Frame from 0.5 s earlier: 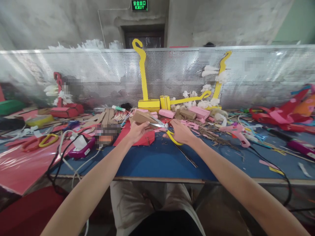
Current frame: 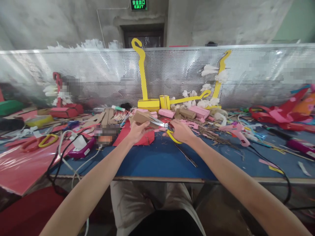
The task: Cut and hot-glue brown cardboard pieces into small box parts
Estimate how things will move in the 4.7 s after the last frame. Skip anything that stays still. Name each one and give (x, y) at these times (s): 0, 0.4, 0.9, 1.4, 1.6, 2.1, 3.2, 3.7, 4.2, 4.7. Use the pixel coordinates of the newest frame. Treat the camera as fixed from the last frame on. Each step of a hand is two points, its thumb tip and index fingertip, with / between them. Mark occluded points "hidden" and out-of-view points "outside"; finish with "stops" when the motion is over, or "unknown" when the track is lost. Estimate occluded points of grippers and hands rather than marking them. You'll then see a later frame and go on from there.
scissors with yellow and red handles: (167, 127) (173, 122) (177, 119) (171, 119) (167, 121) (166, 125) stops
small brown cardboard box: (142, 119) (145, 117) (159, 128) (161, 134) (158, 129) (155, 125) (156, 126) stops
left hand: (150, 123)/(147, 116) (151, 121)/(146, 113) (163, 138)/(162, 120) (160, 128)/(162, 125) (157, 124)/(157, 119) (153, 123)/(153, 117) (154, 125)/(154, 116) (157, 128)/(158, 118) stops
right hand: (163, 134)/(169, 128) (166, 123)/(173, 128) (164, 121)/(165, 126) (162, 129)/(167, 130) (162, 128)/(167, 127) (162, 133)/(168, 127) (162, 132)/(168, 126) (161, 133)/(167, 128) (163, 131)/(170, 131) (163, 130)/(169, 127)

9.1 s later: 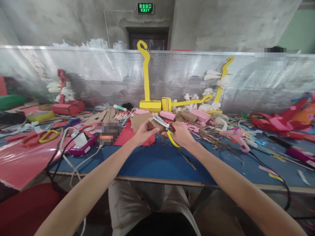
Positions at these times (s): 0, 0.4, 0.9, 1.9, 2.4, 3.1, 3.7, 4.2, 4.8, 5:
scissors with yellow and red handles: (168, 128) (168, 128) (166, 127) (165, 128) (166, 129) (166, 130) (169, 131) (169, 131) (176, 129) (183, 128)
left hand: (160, 130)/(159, 120) (159, 129)/(158, 120) (157, 127)/(156, 118) (155, 124)/(153, 116) (152, 121)/(150, 117) (153, 123)/(152, 118) (154, 123)/(152, 117) (151, 120)/(149, 118) (159, 128)/(156, 121) (158, 127)/(154, 121)

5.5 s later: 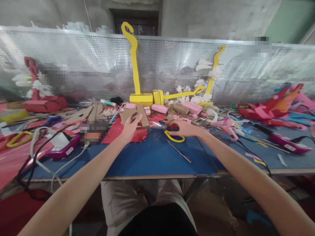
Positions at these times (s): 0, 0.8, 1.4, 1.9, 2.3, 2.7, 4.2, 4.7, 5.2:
small brown cardboard box: (142, 117) (140, 117) (140, 117) (140, 117) (142, 118) (145, 124) stops
blue table mat sheet: (248, 151) (248, 151) (257, 150) (257, 151) (252, 148) (253, 147) (258, 148) (256, 148) (256, 150)
left hand: (142, 115)/(140, 112) (140, 115)/(136, 113) (140, 115)/(137, 113) (140, 116)/(137, 113) (142, 117)/(138, 114) (148, 120)/(145, 114) (223, 156)/(216, 157) (212, 168)/(202, 152) (204, 168)/(199, 163)
right hand: (170, 131)/(170, 125) (222, 167)/(214, 155) (223, 168)/(214, 158) (222, 161)/(220, 157) (217, 154)/(224, 163) (223, 153)/(229, 155) (235, 163)/(232, 167) (224, 166)/(230, 169) (217, 170)/(216, 163)

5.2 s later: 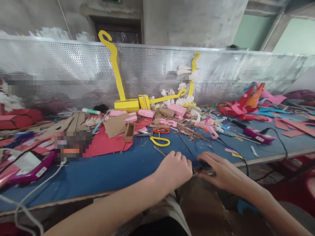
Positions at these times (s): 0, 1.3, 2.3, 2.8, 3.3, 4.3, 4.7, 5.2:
scissors with yellow and red handles: (154, 135) (154, 135) (154, 135) (154, 135) (154, 135) (154, 134) (154, 133) (157, 128)
small brown cardboard box: (129, 132) (129, 132) (129, 133) (128, 132) (124, 125) (126, 134) (125, 130) (125, 126)
blue table mat sheet: (228, 147) (221, 147) stops
left hand: (188, 169)/(184, 165) (162, 140)/(156, 142) (133, 129)/(127, 125) (126, 131)/(126, 125) (126, 123)/(124, 121) (135, 129)/(135, 126) (133, 125)/(131, 122) (131, 122)/(128, 124)
right hand: (200, 169)/(198, 163) (188, 145)/(189, 146) (156, 121)/(155, 122) (159, 124)/(158, 126) (157, 133)/(161, 135) (155, 137)/(161, 134) (158, 135)/(159, 133) (165, 132)/(162, 127)

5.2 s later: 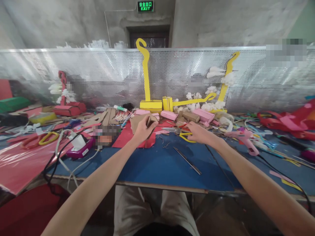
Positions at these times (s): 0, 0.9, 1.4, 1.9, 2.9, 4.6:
scissors with yellow and red handles: (180, 131) (170, 130) (169, 131) (167, 131) (169, 131) (176, 129)
right hand: (188, 136)/(185, 131) (169, 135)/(174, 131) (167, 137)/(173, 134) (165, 138)/(171, 134) (166, 138)/(172, 133) (173, 134)/(178, 126)

